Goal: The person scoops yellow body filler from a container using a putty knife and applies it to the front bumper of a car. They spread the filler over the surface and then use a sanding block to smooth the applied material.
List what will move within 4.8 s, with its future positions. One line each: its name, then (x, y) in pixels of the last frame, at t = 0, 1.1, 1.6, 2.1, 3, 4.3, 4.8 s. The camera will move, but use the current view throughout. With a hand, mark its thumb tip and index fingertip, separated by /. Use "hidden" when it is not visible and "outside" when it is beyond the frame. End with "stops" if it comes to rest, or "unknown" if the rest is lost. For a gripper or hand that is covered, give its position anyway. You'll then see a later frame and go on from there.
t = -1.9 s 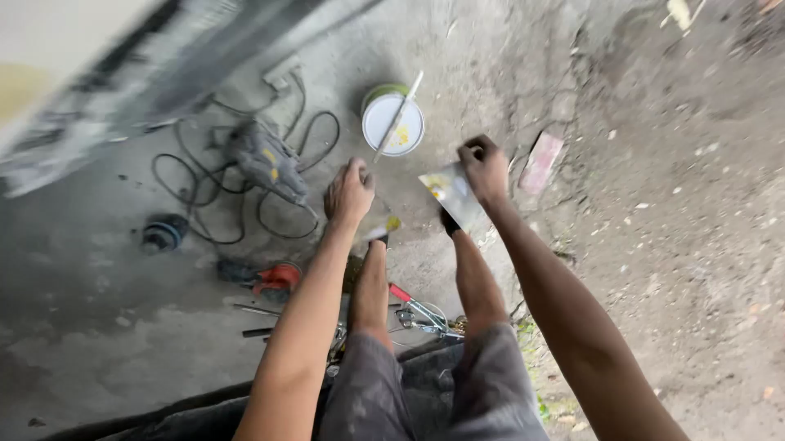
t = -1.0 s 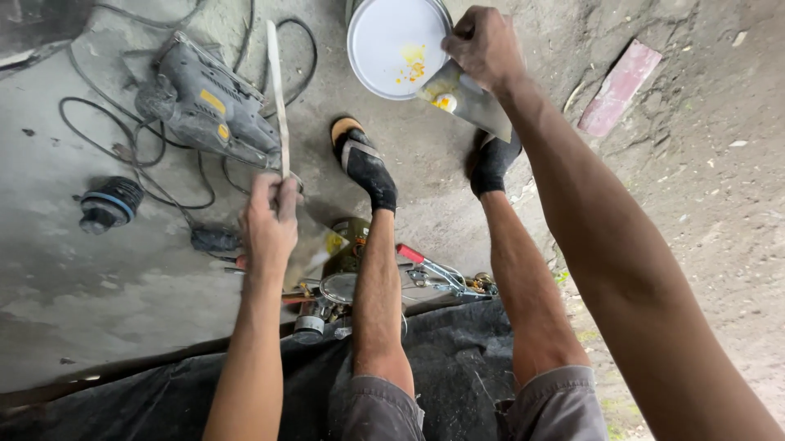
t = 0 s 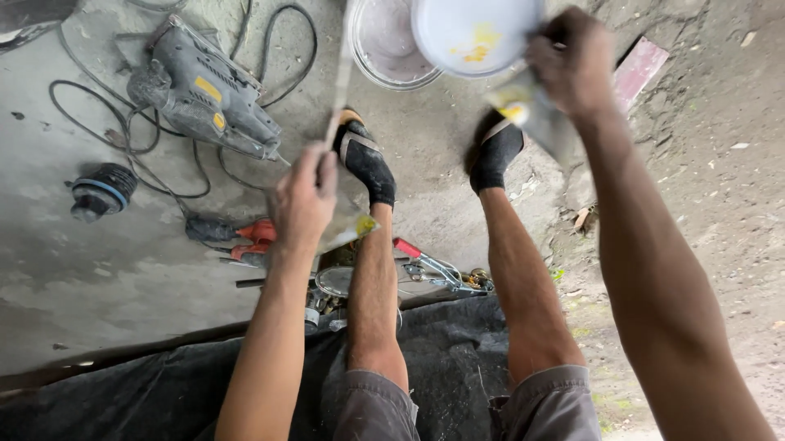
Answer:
white round can lid with yellow stains: (476, 25) hidden hidden hidden (467, 28) (394, 98) (394, 98)
long thin stirring stick: (342, 74) (449, 137) (460, 111) (415, 99) (419, 66) hidden hidden
triangular metal putty scraper with filler blob: (535, 108) (527, 72) (525, 81) (522, 90) (517, 105) hidden hidden
triangular metal putty scraper with yellow edge: (347, 225) (357, 262) (391, 225) (366, 235) (359, 221) hidden hidden
left hand: (327, 154)/(320, 149) (384, 194)/(381, 180) (389, 176)/(396, 160) (372, 176)/(363, 163) (353, 175)/(351, 174) unknown
right hand: (544, 42)/(536, 39) outside/(590, 9) outside/(576, 12) unknown

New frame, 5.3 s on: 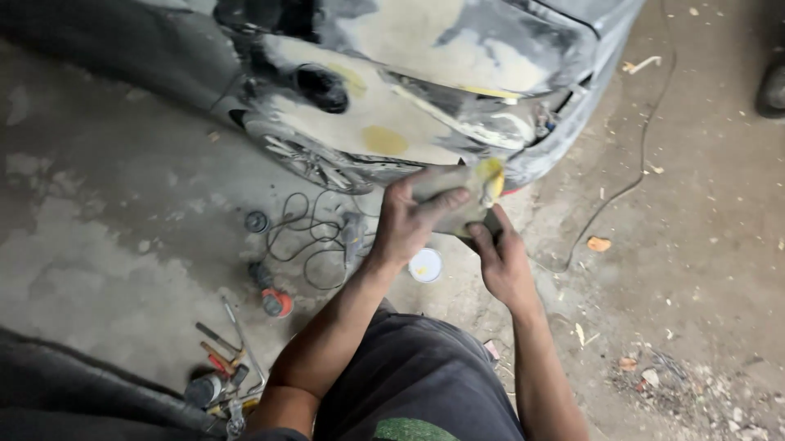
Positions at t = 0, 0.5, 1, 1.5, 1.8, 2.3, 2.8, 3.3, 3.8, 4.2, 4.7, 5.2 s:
triangular metal putty scraper with filler blob: (482, 220) (421, 183) (385, 194) (376, 180) (365, 200) (405, 192) (386, 186) (380, 193) (388, 195) (396, 177) (396, 182) (393, 176)
triangular metal putty scraper with yellow edge: (460, 194) (374, 155) (302, 153) (292, 183) (313, 182) (360, 166) (335, 170) (332, 152) (333, 163) (321, 175) (355, 154) (328, 169)
left hand: (458, 193)/(457, 169) (372, 192)/(377, 160) (301, 151)/(313, 124) (297, 194)/(305, 166) (306, 180)/(306, 162) (340, 197)/(342, 172) (325, 184)/(337, 164) (321, 182)/(313, 151) (330, 182)/(331, 157) (309, 164)/(317, 144) (344, 178)/(339, 152) (330, 179)/(337, 153)
right hand: (475, 225)/(481, 204) (411, 201)/(421, 177) (402, 183)/(401, 157) (400, 183)/(402, 174) (361, 204)/(361, 199) (397, 213)/(405, 191) (401, 206)/(407, 184) (382, 204)/(387, 180) (388, 207)/(395, 185) (407, 199)/(410, 182) (396, 202)/(403, 178) (409, 198)/(419, 176)

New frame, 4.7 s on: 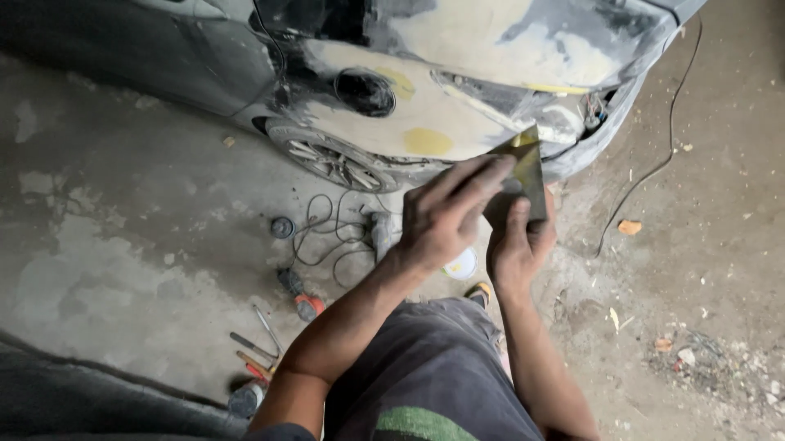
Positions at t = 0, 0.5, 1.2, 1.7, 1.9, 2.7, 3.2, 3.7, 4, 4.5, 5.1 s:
triangular metal putty scraper with filler blob: (520, 180) (509, 174) (529, 179) (525, 176) (499, 171) (496, 186) (501, 193) (540, 185) (519, 179) (499, 194) (538, 189)
triangular metal putty scraper with yellow edge: (503, 153) (450, 168) (513, 150) (454, 162) (458, 169) (487, 136) (505, 162) (529, 152) (497, 140) (502, 157) (523, 158)
left hand: (478, 178)/(495, 152) (453, 179)/(461, 152) (489, 184)/(504, 153) (458, 171)/(467, 149) (448, 157)/(452, 135) (468, 165)/(481, 141) (485, 172)/(495, 149) (513, 189)/(525, 164) (485, 163)/(497, 138) (483, 175)/(494, 149) (517, 198)/(530, 174)
right hand: (524, 201)/(525, 176) (534, 196)/(536, 173) (528, 203)/(533, 177) (550, 197)/(545, 173) (509, 196)/(511, 173) (516, 205)/(517, 179) (500, 200)/(504, 175) (534, 207)/(546, 180) (540, 201)/(542, 175) (509, 201)/(508, 174) (538, 208)/(546, 182)

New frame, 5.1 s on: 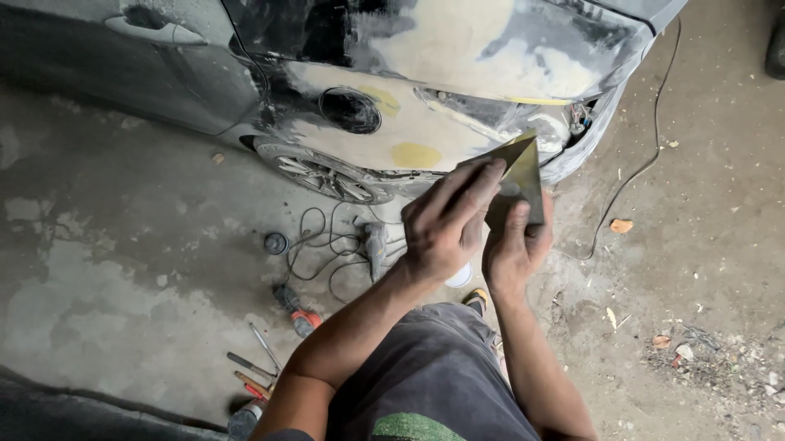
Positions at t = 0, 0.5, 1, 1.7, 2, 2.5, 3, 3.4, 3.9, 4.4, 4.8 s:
triangular metal putty scraper with filler blob: (520, 184) (520, 171) (509, 182) (539, 183) (516, 177) (496, 194) (544, 176) (513, 177) (501, 194) (525, 173) (523, 185)
triangular metal putty scraper with yellow edge: (500, 154) (428, 168) (527, 126) (503, 157) (472, 156) (495, 158) (511, 155) (490, 140) (461, 165) (480, 149) (499, 154)
left hand: (498, 195)/(508, 170) (436, 173)/(439, 155) (494, 164)/(504, 132) (498, 197)/(514, 175) (464, 174)/(475, 152) (475, 174)/(487, 143) (484, 190)/(515, 170) (480, 161)/(491, 130) (455, 162)/(453, 138) (472, 178)/(490, 149) (502, 178)/(515, 149)
right hand: (522, 203)/(528, 176) (546, 195)/(538, 179) (525, 199)/(521, 170) (531, 205)/(533, 176) (542, 203)/(538, 177) (498, 202)/(500, 172) (536, 201)/(532, 186) (536, 198)/(534, 173) (487, 198)/(491, 170) (544, 202)/(541, 175) (534, 204)/(535, 176)

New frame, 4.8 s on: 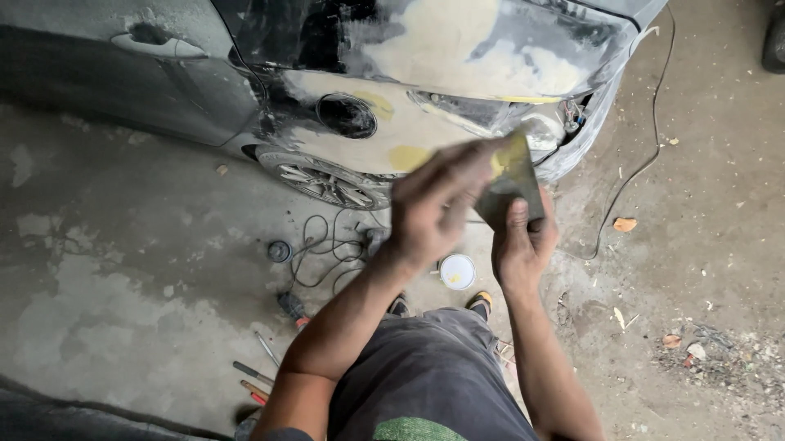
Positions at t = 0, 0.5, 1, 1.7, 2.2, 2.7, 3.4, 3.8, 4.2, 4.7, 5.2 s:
triangular metal putty scraper with filler blob: (509, 184) (425, 227) (467, 190) (497, 181) (528, 184) (498, 173) (534, 133) (546, 115) (521, 141) (493, 123) (463, 109)
triangular metal putty scraper with yellow edge: (481, 153) (399, 91) (429, 141) (488, 141) (498, 155) (422, 179) (522, 106) (491, 127) (538, 86) (477, 78) (411, 93)
left hand: (485, 176)/(495, 148) (390, 61)/(410, 61) (428, 154)/(428, 125) (462, 172)/(475, 140) (494, 185)/(511, 158) (414, 165)/(418, 148) (522, 138)/(533, 103) (494, 138)/(490, 114) (521, 118)/(520, 89) (474, 113)/(481, 77) (408, 122)/(427, 92)
right hand: (520, 202)/(520, 175) (470, 203)/(442, 194) (505, 187)/(492, 167) (514, 198)/(512, 171) (520, 204)/(526, 176) (516, 194)/(512, 175) (537, 152)/(529, 128) (581, 118)/(563, 100) (536, 142)/(524, 123) (506, 130)/(495, 109) (480, 123)/(476, 102)

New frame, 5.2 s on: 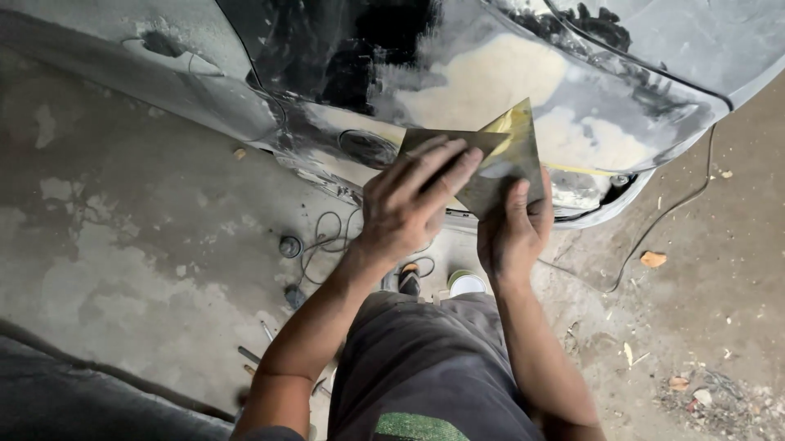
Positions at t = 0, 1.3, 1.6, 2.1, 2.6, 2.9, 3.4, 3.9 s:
triangular metal putty scraper with filler blob: (508, 162) (522, 188) (520, 187) (520, 189) stops
triangular metal putty scraper with yellow edge: (454, 147) (375, 61) (380, 73) (380, 113) (390, 64) (391, 69) (391, 110) (403, 82)
left hand: (445, 173)/(472, 153) (381, 86)/(409, 66) (386, 99)/(414, 80) (383, 136)/(410, 119) (402, 96)/(423, 71) (403, 101)/(425, 77) (399, 135)/(421, 119) (412, 109)/(432, 86)
right hand: (525, 181)/(523, 154) (555, 203)/(547, 182) (554, 203)/(546, 180) (554, 206)/(546, 181) stops

